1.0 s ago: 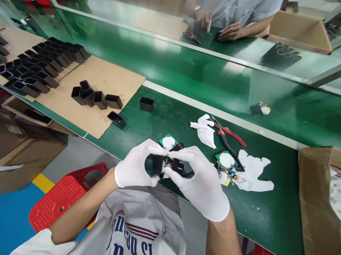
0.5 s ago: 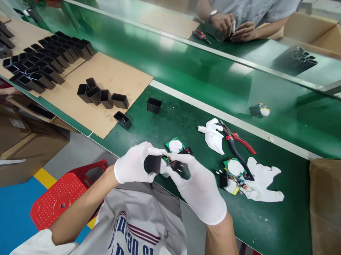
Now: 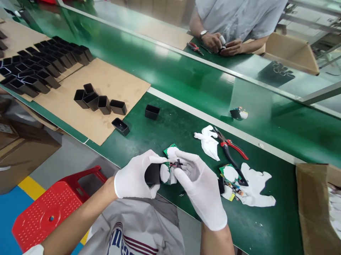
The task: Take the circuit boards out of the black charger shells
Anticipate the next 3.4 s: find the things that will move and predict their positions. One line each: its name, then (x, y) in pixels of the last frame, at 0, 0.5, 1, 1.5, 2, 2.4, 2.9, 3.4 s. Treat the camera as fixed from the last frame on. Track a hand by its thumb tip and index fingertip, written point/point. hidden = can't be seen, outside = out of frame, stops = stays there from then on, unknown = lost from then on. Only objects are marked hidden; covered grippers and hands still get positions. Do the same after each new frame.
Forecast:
black charger shell: (152, 174) (157, 191) (147, 228) outside (151, 163) (154, 160) (205, 135) (211, 146)
green circuit board with black plug cap: (169, 171) (174, 182) (163, 209) (150, 235) (160, 155) (174, 160) (251, 158) (244, 157)
left hand: (154, 181)/(170, 161) (163, 210)/(170, 174) (137, 247)/(166, 193) outside/(151, 214) (163, 173)/(159, 144) (161, 173)/(167, 136) (200, 147)/(216, 122) (198, 149)/(230, 130)
right hand: (172, 168)/(175, 153) (176, 181)/(175, 171) (197, 204)/(194, 191) (223, 254)/(191, 243) (165, 165)/(168, 152) (165, 167)/(176, 149) (233, 165)/(249, 137) (228, 166)/(254, 138)

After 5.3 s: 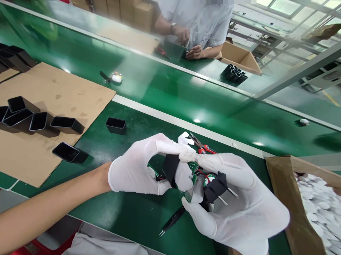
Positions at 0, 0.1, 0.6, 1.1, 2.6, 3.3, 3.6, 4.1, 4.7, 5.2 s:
green circuit board with black plug cap: (195, 180) (195, 180) (194, 179) (194, 179) (193, 180) (189, 177) (186, 175) (194, 183) (201, 188) (193, 183)
right hand: (185, 186)/(196, 161) (186, 187)/(197, 161) (185, 186)/(196, 161) (186, 185)/(196, 160) (187, 184)/(194, 160) (178, 181)/(185, 157) (166, 188)/(191, 147) (175, 188)/(192, 162) (176, 208)/(206, 162) (171, 198)/(192, 163)

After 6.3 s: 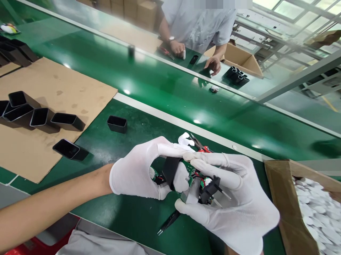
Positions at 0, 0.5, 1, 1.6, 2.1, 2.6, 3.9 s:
green circuit board with black plug cap: (192, 181) (188, 180) (185, 177) (207, 192) (198, 186) (195, 185) (191, 182)
left hand: (175, 184)/(197, 157) (177, 190)/(191, 158) (172, 182)/(196, 158) (169, 180)/(192, 158) (174, 186)/(195, 158) (171, 186)/(194, 157) (171, 183)/(193, 157)
right hand: (175, 186)/(190, 161) (172, 180)/(185, 159) (214, 196)/(224, 157) (186, 193)/(202, 168) (180, 198)/(204, 165) (178, 193)/(199, 166) (178, 189)/(191, 164)

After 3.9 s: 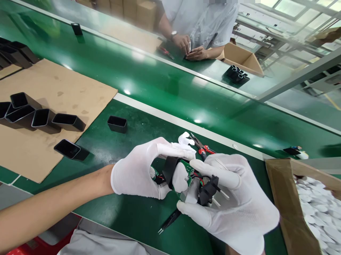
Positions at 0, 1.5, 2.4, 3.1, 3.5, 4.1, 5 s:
green circuit board with black plug cap: (191, 181) (189, 180) (187, 179) (215, 196) (200, 189) (194, 185) (191, 184)
left hand: (171, 183)/(193, 156) (179, 187)/(196, 157) (176, 186)/(192, 157) (167, 175)/(186, 156) (165, 180)/(190, 158) (170, 186)/(193, 159) (171, 187)/(193, 158)
right hand: (178, 188)/(191, 163) (176, 186)/(187, 163) (175, 183)/(184, 160) (194, 194)/(201, 171) (186, 209)/(209, 165) (179, 197)/(197, 165) (176, 196)/(193, 163)

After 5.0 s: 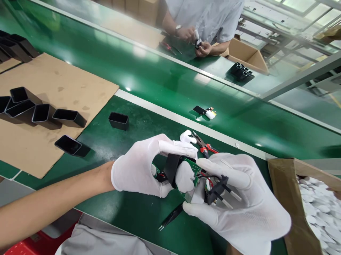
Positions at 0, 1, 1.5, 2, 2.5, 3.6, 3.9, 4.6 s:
left hand: (173, 185)/(197, 156) (170, 181)/(195, 156) (170, 182)/(196, 157) (171, 182)/(193, 157) (171, 186)/(190, 159) (169, 179)/(194, 159) (168, 180)/(195, 160) (173, 183)/(194, 156)
right hand: (178, 194)/(197, 161) (179, 191)/(193, 160) (179, 189)/(192, 158) (179, 193)/(194, 157) (180, 196)/(196, 159) (184, 200)/(200, 164) (182, 195)/(198, 162) (177, 190)/(190, 161)

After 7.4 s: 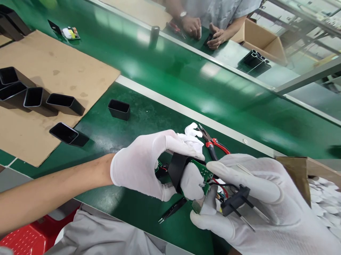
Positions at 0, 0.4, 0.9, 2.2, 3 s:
black charger shell: (177, 171) (178, 172) (178, 172) (72, 213) hidden
green circuit board with black plug cap: (202, 187) (201, 186) (197, 181) (83, 217) hidden
left hand: (175, 180)/(203, 159) (176, 180)/(203, 160) (178, 191)/(201, 159) (94, 229)/(79, 192) unknown
right hand: (190, 207)/(198, 166) (186, 199)/(200, 164) (179, 184)/(191, 157) (87, 233)/outside unknown

